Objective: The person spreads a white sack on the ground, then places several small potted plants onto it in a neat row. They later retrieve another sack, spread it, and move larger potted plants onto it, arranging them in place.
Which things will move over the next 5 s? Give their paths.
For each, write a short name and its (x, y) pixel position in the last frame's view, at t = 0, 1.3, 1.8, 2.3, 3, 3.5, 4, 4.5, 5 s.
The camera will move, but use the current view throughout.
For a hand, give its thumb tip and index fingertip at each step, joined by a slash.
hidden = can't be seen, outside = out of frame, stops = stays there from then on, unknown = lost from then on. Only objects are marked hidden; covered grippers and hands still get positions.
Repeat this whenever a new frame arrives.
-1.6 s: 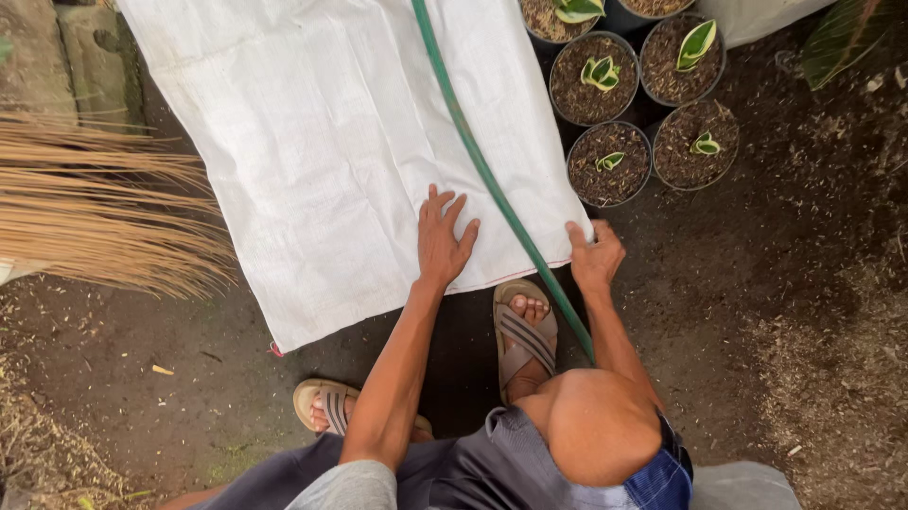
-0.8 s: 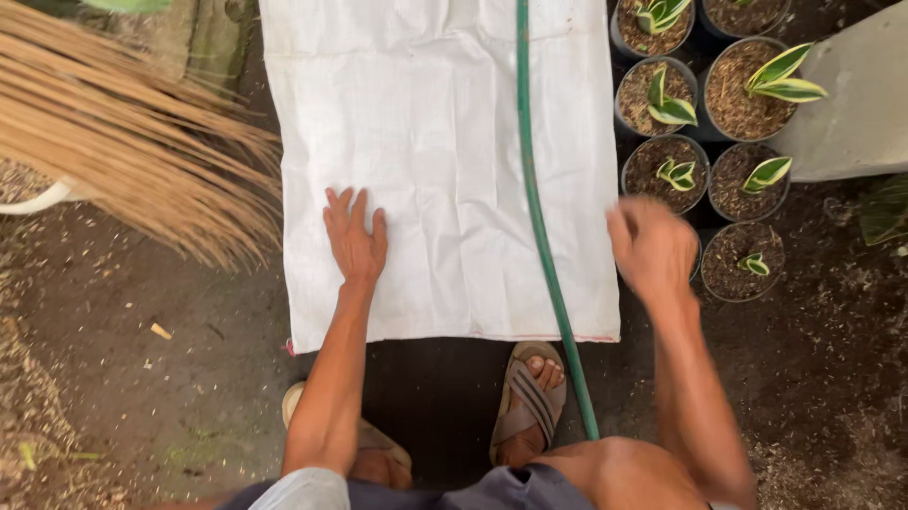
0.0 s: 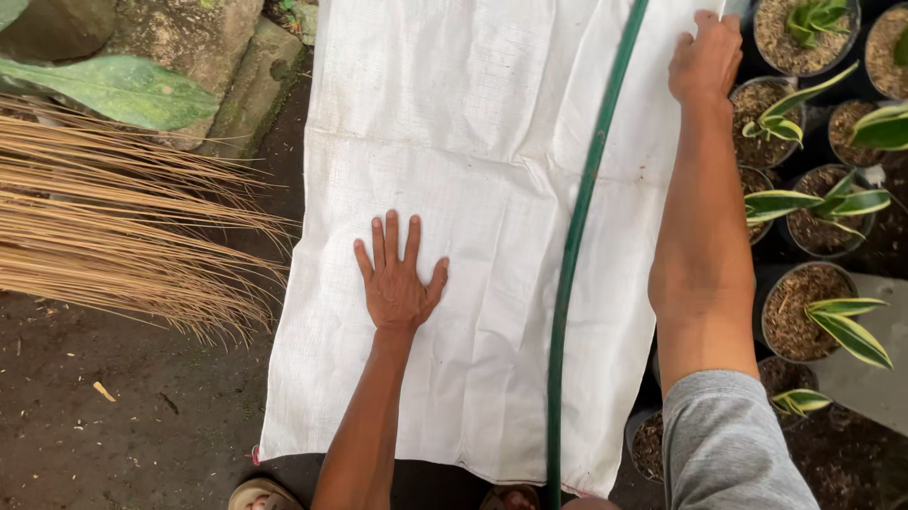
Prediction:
white woven sack: (475, 227) (484, 256) (410, 316) (410, 316) (410, 316) (410, 316) (410, 316) (437, 334) (433, 350)
straw stick broom: (121, 220) (121, 220) (121, 220) outside outside outside outside outside outside
left hand: (444, 258)/(414, 217) (279, 339)/(264, 342) outside outside unknown
right hand: (688, 40)/(703, 17) (571, 148)/(578, 119) (552, 295)/(544, 261) (545, 404)/(537, 362) (532, 398)/(531, 351) (524, 414)/(525, 370) (523, 401)/(524, 362) (457, 453)/(466, 412) (502, 446)/(514, 416)

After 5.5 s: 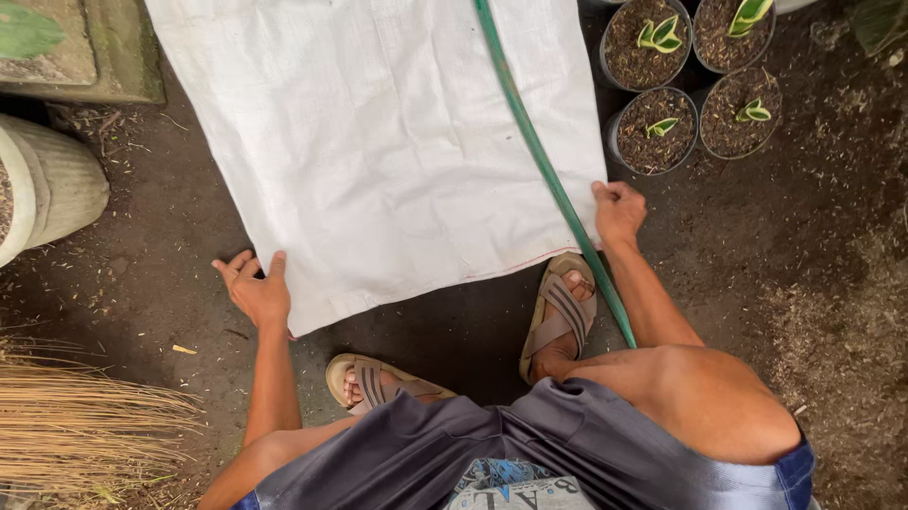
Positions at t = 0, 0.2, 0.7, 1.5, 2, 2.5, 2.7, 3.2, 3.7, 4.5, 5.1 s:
white woven sack: (390, 149) (397, 151) (397, 131) (413, 161) (378, 89) (362, 10) (390, 31) (373, 36) (366, 41) stops
green garden hose: (546, 170) (546, 170) (546, 170) (546, 170) (509, 89) outside outside (465, 36) outside outside outside
left hand: (285, 257)/(275, 263) (295, 261)/(280, 266) (297, 262)/(278, 268) (293, 263)/(276, 267) (317, 256)/(297, 197) (288, 239)/(282, 200) (265, 203)/(218, 180) (240, 184)/(235, 190) (239, 8)/outside outside outside
right hand: (598, 184)/(606, 188) (606, 185)/(615, 190) (596, 193)/(607, 194) (598, 224)/(614, 220) (571, 224)/(582, 204) (567, 222)/(578, 193) (564, 223)/(577, 197) (554, 226)/(571, 211) (556, 210)/(569, 196) (550, 75)/(556, 96) outside

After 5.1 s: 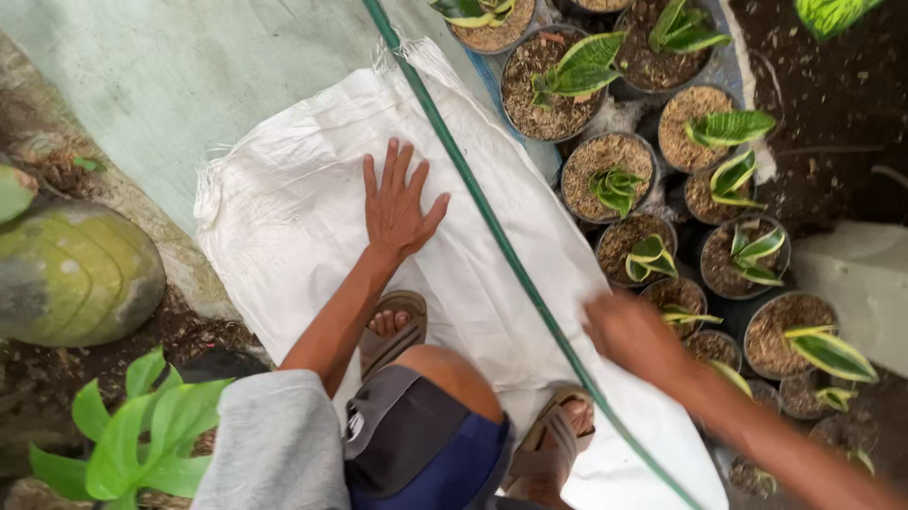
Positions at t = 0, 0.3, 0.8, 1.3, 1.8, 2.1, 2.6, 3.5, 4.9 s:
white woven sack: (426, 269) (426, 269) (426, 269) (404, 254) (422, 253) (422, 253) (422, 248) (399, 235) (399, 235)
pot with broad green leaf plant: (550, 85) (550, 85) (550, 72) (564, 62) (561, 61) (565, 65) (550, 92) (562, 82) (562, 82)
pot with wide yellow-edged leaves: (490, 17) (490, 17) (490, 17) (490, 17) (490, 17) (490, 17) (490, 17) outside outside
left hand: (442, 197)/(423, 158) (444, 182)/(437, 135) (460, 173)/(444, 127) (469, 159)/(457, 105) (471, 153)/(479, 136) (506, 160)/(513, 119) (493, 110)/(514, 73) (452, 110)/(449, 83) (256, 158)/(218, 134)
right hand: (588, 330)/(592, 317) (501, 144)/(493, 116) (518, 105)/(512, 99) (518, 88)/(522, 81) (546, 131)/(541, 123) (548, 136)/(544, 126) (539, 161)/(532, 151) (474, 62)/(469, 42) (497, 31)/(490, 26)

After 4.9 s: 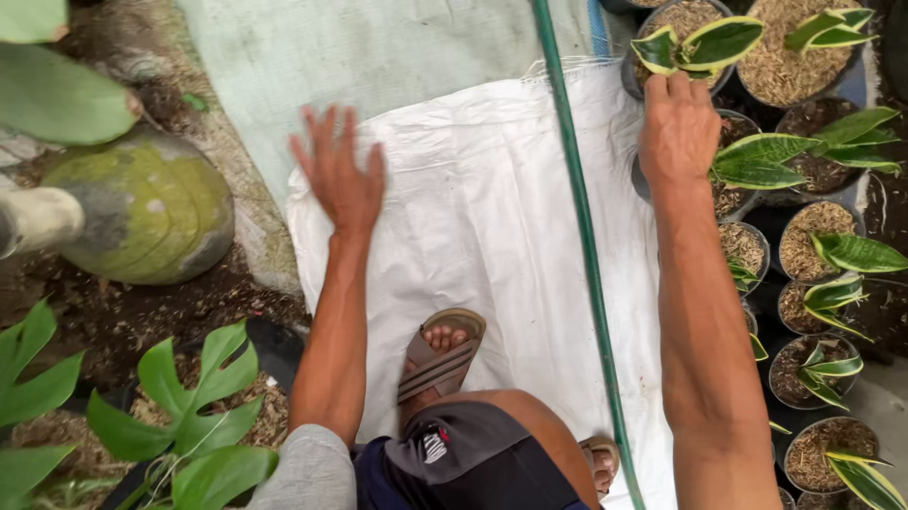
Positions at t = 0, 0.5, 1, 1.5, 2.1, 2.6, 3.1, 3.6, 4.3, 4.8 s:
white woven sack: (490, 255) (471, 259) (486, 258) (497, 279) (497, 279) (497, 279) (486, 263) (474, 258) (473, 265) (479, 264)
green garden hose: (586, 241) (587, 254) (599, 256) (635, 302) (675, 296) (691, 386) stops
pot with wide yellow-edged leaves: (684, 50) (678, 69) stops
pot with green rosette plant: (738, 256) (738, 256) (738, 256) (738, 256) (738, 256) (731, 259) (736, 260) (715, 253) (712, 257) (704, 258)
left hand: (380, 146)/(354, 113) (292, 154)/(280, 147) (286, 142)/(278, 110) (544, 164)/(549, 116) (576, 217)/(584, 200) (642, 311)/(657, 271) (650, 302)/(664, 261) (627, 315)/(643, 297) (642, 321)/(663, 295) (641, 343)/(664, 310)
right hand: (665, 100)/(661, 93) (567, 201)/(561, 185) (519, 194)/(531, 153) (607, 233)/(613, 195) (632, 311)/(641, 288) (694, 300)/(702, 292) (703, 300)/(706, 298) (679, 290)/(684, 281) (681, 300)/(690, 295) (675, 420)/(686, 392)

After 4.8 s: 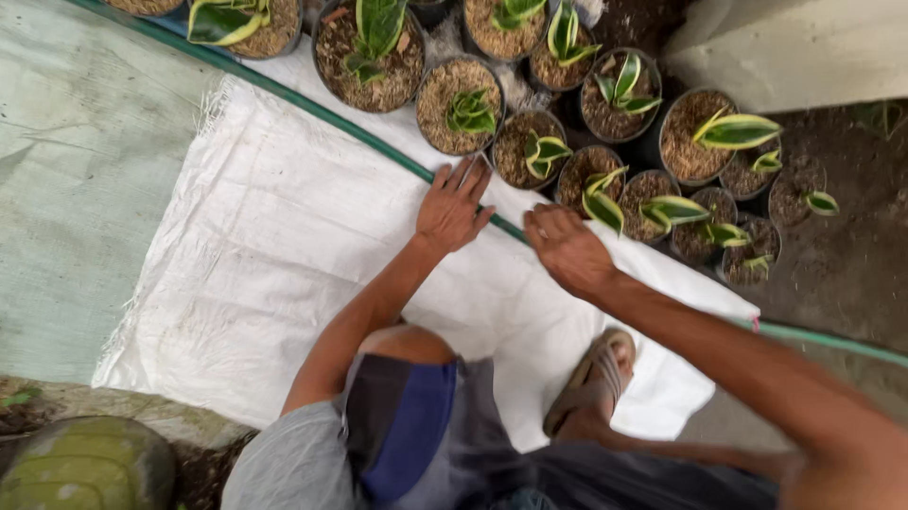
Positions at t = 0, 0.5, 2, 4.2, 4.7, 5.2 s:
white woven sack: (369, 269) (369, 269) (369, 269) (473, 340) (460, 349) (377, 290)
green garden hose: (504, 227) (504, 227) (592, 279) (631, 309) stops
small pot with curled striped leaves: (531, 149) (551, 116) (522, 155) stops
left hand: (495, 210)/(486, 170) (501, 197)/(498, 156) (529, 297)/(524, 263) (599, 232)/(575, 218) (606, 228)/(578, 207) (570, 302)/(550, 276)
right hand: (551, 245)/(536, 219) (555, 165)/(548, 159) (615, 300)/(614, 287) (760, 291)/(768, 289) (761, 290)/(771, 285) (790, 349)/(782, 336)

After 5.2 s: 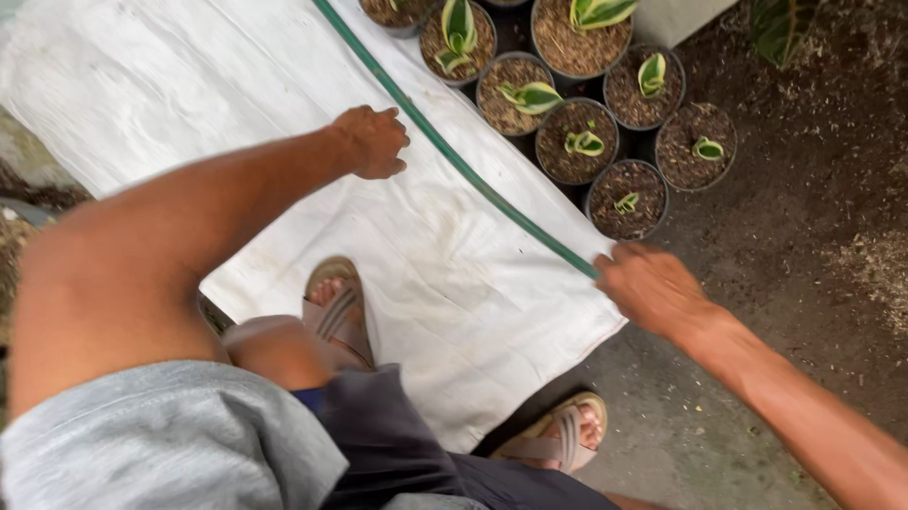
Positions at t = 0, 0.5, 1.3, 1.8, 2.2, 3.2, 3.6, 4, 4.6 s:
white woven sack: (319, 205) (319, 205) (264, 162) (260, 165) (265, 163) (291, 153) (292, 160) stops
left hand: (402, 167)/(400, 143) (428, 109)/(426, 71) (428, 106)/(434, 60) (458, 147)/(461, 101) (461, 157)/(464, 121) (469, 157)/(476, 106) (487, 169)/(495, 130) (509, 208)/(522, 167) (506, 212)/(521, 168)
right hand: (606, 283)/(605, 269) (441, 99)/(435, 65) (442, 67)/(438, 65) (442, 78)/(438, 73) (438, 89)/(430, 77) (493, 144)/(499, 126) (506, 130)/(509, 131) (489, 130)/(491, 132) (496, 144)/(494, 129)

